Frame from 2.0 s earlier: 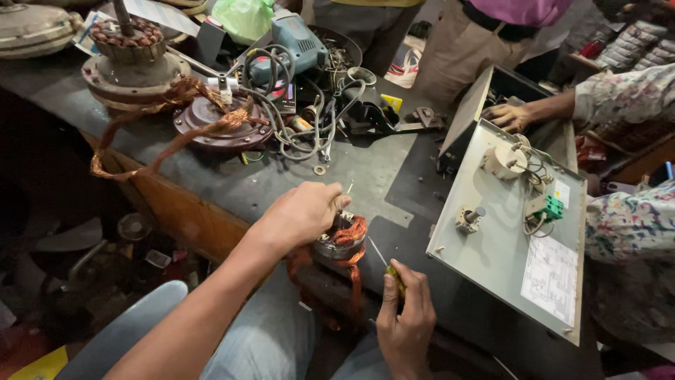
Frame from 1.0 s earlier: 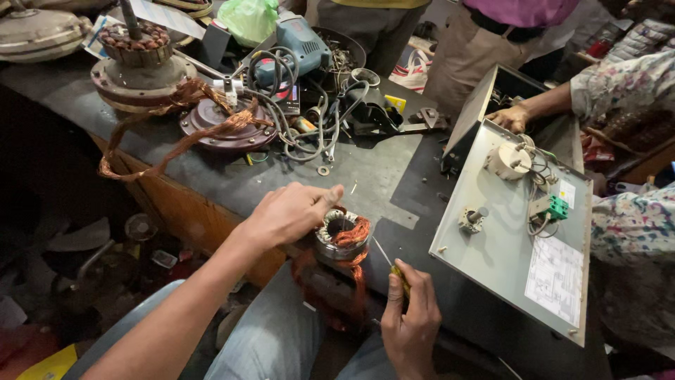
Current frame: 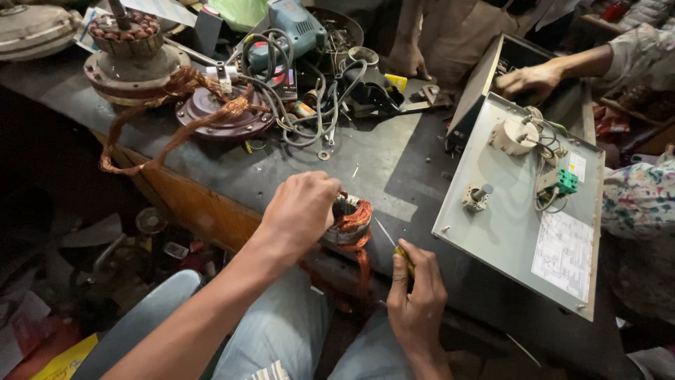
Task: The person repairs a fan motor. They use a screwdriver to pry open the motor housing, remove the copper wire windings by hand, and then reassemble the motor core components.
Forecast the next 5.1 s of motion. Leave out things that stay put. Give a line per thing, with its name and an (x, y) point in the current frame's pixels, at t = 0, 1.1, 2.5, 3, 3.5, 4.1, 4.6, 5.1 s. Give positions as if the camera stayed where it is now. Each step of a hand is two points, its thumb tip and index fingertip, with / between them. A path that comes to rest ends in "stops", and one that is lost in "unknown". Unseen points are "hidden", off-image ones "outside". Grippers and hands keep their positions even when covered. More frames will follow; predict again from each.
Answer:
small motor stator with copper windings: (346, 222) (336, 189) (347, 177) (352, 183) (349, 181) (344, 197) (352, 190) (352, 189)
yellow-handled screwdriver: (400, 250) (411, 247) (353, 229) (374, 219) (363, 216) (405, 223) (384, 224) (386, 224)
left hand: (321, 199)/(329, 197) (358, 168)/(361, 163) (351, 162)/(362, 153) (352, 175)/(366, 161) (348, 176)/(359, 158) (349, 219)/(366, 162) (341, 210)/(365, 173) (348, 212)/(367, 169)
right hand: (399, 256)/(403, 243) (407, 254)/(417, 243) (362, 235)/(354, 210) (374, 214)/(372, 199) (364, 212)/(367, 205) (381, 214)/(388, 205) (379, 224)/(384, 209) (379, 224)/(383, 212)

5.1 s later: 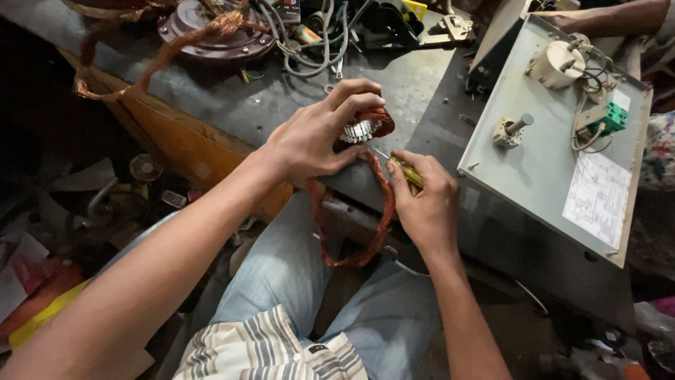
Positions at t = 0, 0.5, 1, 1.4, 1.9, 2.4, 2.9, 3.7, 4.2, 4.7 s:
yellow-handled screwdriver: (400, 166) (399, 167) (386, 169) (381, 166) (374, 159) (380, 165) (390, 158) (389, 161) (398, 150) (432, 157)
left hand: (357, 152)/(382, 100) (362, 150)/(380, 101) (359, 153)/(380, 99) (359, 150)/(379, 92) (358, 153)/(380, 102) (358, 153)/(382, 102) (360, 152)/(385, 110) (357, 127)/(376, 92) (352, 132)/(373, 93) (350, 132)/(374, 94)
right hand: (392, 165)/(397, 152) (392, 165)/(397, 154) (377, 169)/(386, 153) (375, 167)/(381, 154) (375, 165)/(376, 145) (372, 159)/(378, 149) (376, 148)/(378, 136) (386, 151)/(384, 150) (393, 148)/(392, 140) (424, 146)/(423, 141)

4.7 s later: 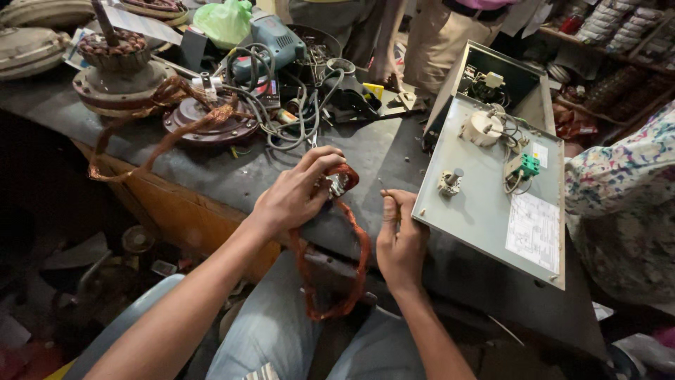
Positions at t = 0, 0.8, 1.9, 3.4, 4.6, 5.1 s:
yellow-handled screwdriver: (394, 206) hidden (337, 199) (361, 210) (361, 217) (354, 214)
grey metal electrical box with open lid: (496, 164) (510, 167) (501, 161) stops
right hand: (387, 198)/(386, 193) (402, 205)/(394, 203) (340, 191)/(336, 183) (362, 216)/(358, 198) (355, 218)/(361, 208) (346, 214)/(354, 207)

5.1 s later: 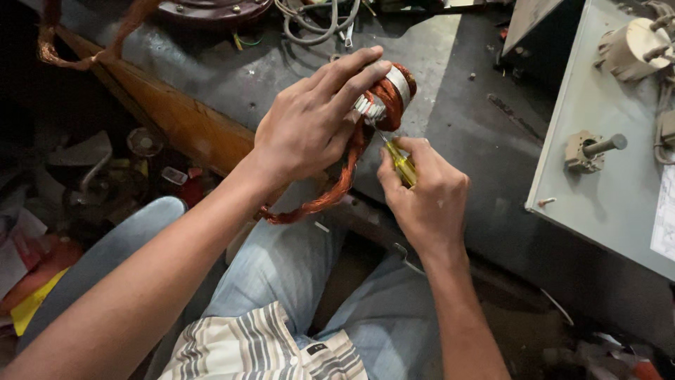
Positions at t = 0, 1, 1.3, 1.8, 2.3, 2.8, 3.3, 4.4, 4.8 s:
yellow-handled screwdriver: (394, 154) (398, 155) (392, 150) (372, 138) (387, 154) (377, 136) (387, 160) (378, 148) (381, 150)
left hand: (351, 120)/(384, 59) (360, 115)/(384, 59) (357, 120)/(383, 60) (358, 118)/(384, 60) (358, 112)/(382, 56) (363, 115)/(380, 57) stops
right hand: (384, 152)/(397, 144) (387, 150)/(399, 143) (383, 147)/(396, 139) (362, 138)/(378, 127) (375, 149)/(389, 141) (366, 136)/(378, 122) (378, 155)/(388, 150) (366, 140)/(378, 132) (367, 138)/(378, 134)

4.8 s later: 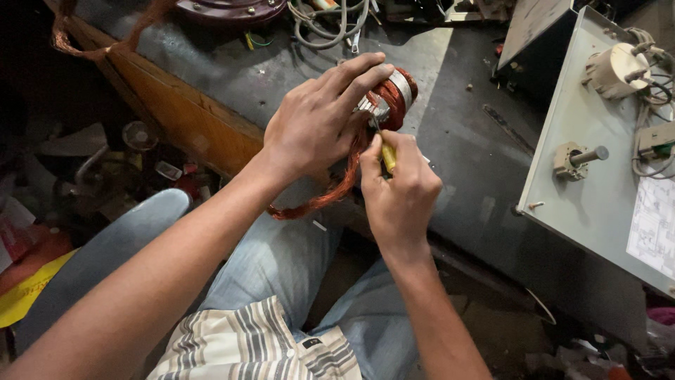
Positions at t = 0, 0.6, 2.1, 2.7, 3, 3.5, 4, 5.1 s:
small motor stator with copper windings: (386, 98) (387, 96) (393, 96) (394, 87) (401, 111) (381, 105) (350, 107) (371, 114)
yellow-handled screwdriver: (386, 151) (381, 144) (435, 159) (454, 154) (470, 166) (432, 144) (371, 164) (403, 118)
left hand: (369, 116)/(386, 63) (367, 117)/(385, 60) (378, 114)/(401, 63) (376, 79)/(394, 49) (390, 108)/(422, 84) (331, 103)/(364, 58) (370, 120)/(327, 71) (369, 141)/(355, 67)
right hand: (373, 139)/(384, 136) (371, 141)/(381, 133) (432, 167)/(448, 165) (445, 162)/(465, 160) (455, 166)/(479, 148) (415, 118)/(423, 91) (371, 147)/(373, 129) (388, 116)/(387, 104)

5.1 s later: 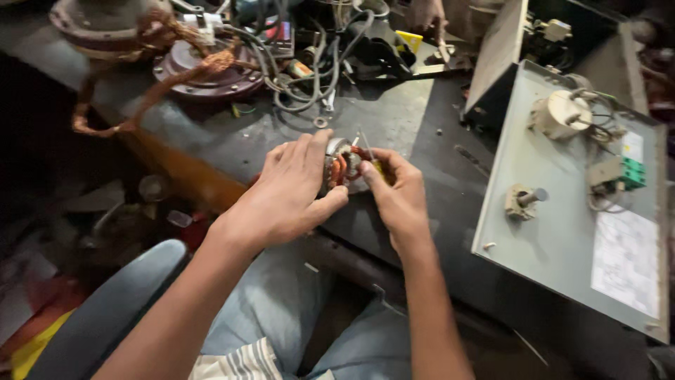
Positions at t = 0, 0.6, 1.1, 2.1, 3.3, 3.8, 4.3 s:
yellow-handled screwdriver: (377, 166) (387, 166) (393, 162) (412, 163) (388, 201) (369, 217) (373, 211)
left hand: (342, 195)/(325, 130) (338, 181)/(333, 139) (358, 198)/(334, 128) (364, 189)/(320, 129) (286, 211)/(302, 172) (337, 185)/(319, 145) (326, 165)/(344, 136)
right hand: (362, 166)/(361, 154) (373, 165)/(371, 161) (379, 160)/(374, 155) (394, 155)/(386, 155) (358, 192)/(372, 155) (349, 194)/(363, 158) (359, 192)/(364, 172)

